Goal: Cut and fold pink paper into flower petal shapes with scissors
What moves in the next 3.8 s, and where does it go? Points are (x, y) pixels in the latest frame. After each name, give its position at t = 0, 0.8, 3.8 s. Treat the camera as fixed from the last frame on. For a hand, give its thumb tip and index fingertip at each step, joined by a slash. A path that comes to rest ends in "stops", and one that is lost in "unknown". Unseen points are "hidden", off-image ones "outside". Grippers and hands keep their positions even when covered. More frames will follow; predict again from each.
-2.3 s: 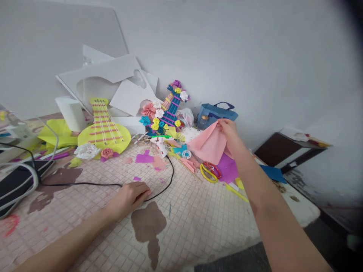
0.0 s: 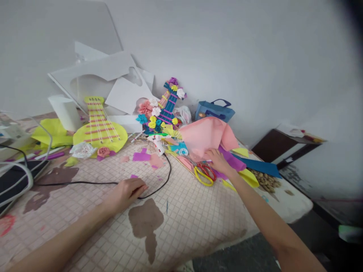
pink paper sheet: (208, 138) (187, 170) (115, 214)
left hand: (146, 186)/(142, 194) (151, 203)/(153, 179) unknown
right hand: (212, 161)/(205, 155) (184, 202)/(177, 205) (202, 193)/(197, 189)

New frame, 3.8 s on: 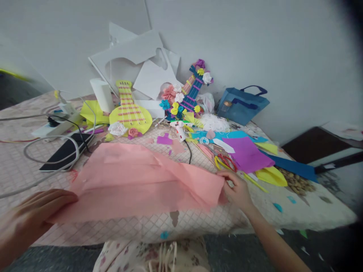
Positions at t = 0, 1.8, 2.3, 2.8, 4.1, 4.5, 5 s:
pink paper sheet: (145, 184) (155, 191) (148, 188) (147, 184) (155, 173) stops
right hand: (223, 180)/(218, 176) (207, 151)/(208, 152) (222, 223)/(210, 198) (230, 211)/(221, 206) (222, 191)/(220, 177) (184, 227)/(177, 199) (217, 215)/(211, 194)

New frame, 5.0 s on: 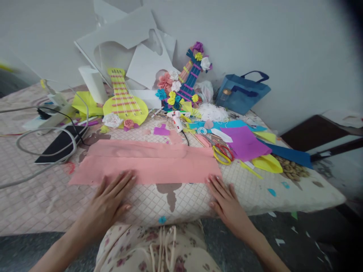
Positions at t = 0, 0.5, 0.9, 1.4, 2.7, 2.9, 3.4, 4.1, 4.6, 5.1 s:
pink paper sheet: (150, 162) (152, 163) (154, 165) (152, 166) (153, 164) (152, 159) (147, 158) (147, 157) (145, 157) (140, 156)
white hot glue gun with black cord: (176, 119) (176, 119) (176, 119) (176, 119) (173, 112) (175, 109) (173, 112) stops
left hand: (129, 203)/(135, 180) (129, 171)/(132, 155) (151, 146)/(154, 143) (147, 149)/(147, 149) (139, 142)/(139, 143) (140, 138)/(140, 138) (137, 138)/(138, 138) (134, 135)/(137, 135) (144, 137)/(146, 133) (174, 170)/(175, 171)
right hand: (213, 201)/(208, 182) (223, 156)/(224, 153) (218, 155)/(221, 149) (219, 149)/(221, 146) (175, 118)/(175, 116) (177, 115)/(176, 113) (179, 120)/(178, 117) (217, 151)/(221, 149) (220, 154)/(225, 149) unknown

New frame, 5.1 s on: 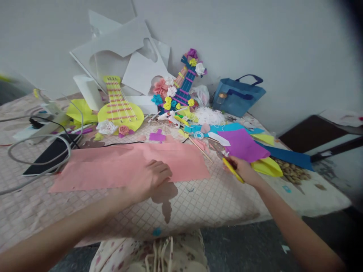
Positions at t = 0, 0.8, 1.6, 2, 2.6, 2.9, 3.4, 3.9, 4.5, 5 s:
scissors with yellow and red handles: (221, 159) (228, 168) (233, 178) stops
left hand: (169, 178)/(170, 178) (177, 169)/(179, 167) (190, 161)/(189, 162) (189, 159)/(190, 159) (200, 182)/(210, 174) (199, 181)/(209, 171) (201, 183)/(211, 178) (200, 176)/(210, 172) (198, 179)/(210, 173) (198, 179)/(210, 172)

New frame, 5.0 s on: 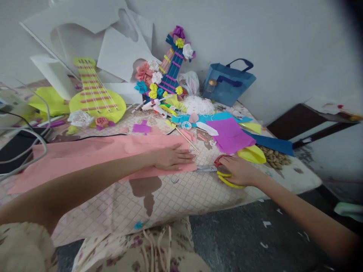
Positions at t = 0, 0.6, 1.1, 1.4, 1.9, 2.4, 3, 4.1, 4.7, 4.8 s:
scissors with yellow and red handles: (216, 169) (212, 170) (213, 171) (213, 170) (210, 171) (211, 171) (209, 172) stops
right hand: (221, 176)/(220, 167) (218, 177)/(216, 168) (220, 175)/(219, 168) (220, 176)/(218, 167) (216, 177)/(215, 168) (218, 175)/(217, 167) (214, 177)/(214, 168) stops

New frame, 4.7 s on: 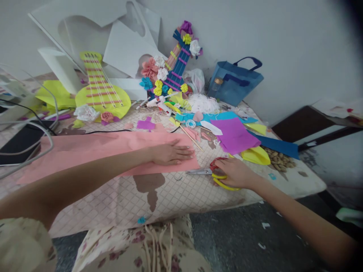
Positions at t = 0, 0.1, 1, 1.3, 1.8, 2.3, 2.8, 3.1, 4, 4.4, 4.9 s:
scissors with yellow and red handles: (211, 172) (212, 172) (210, 172) (206, 172) (207, 172) (206, 172) (202, 173) (203, 173) (204, 172) (200, 172) (199, 173)
right hand: (217, 178)/(216, 169) (217, 179)/(216, 170) (216, 179)/(215, 170) (212, 179)/(212, 169) (212, 178)/(213, 170) (211, 180)/(211, 170) (208, 179)/(208, 170) (209, 180)/(209, 170) (209, 180)/(211, 170) (205, 180)/(205, 170) (204, 181)/(205, 171)

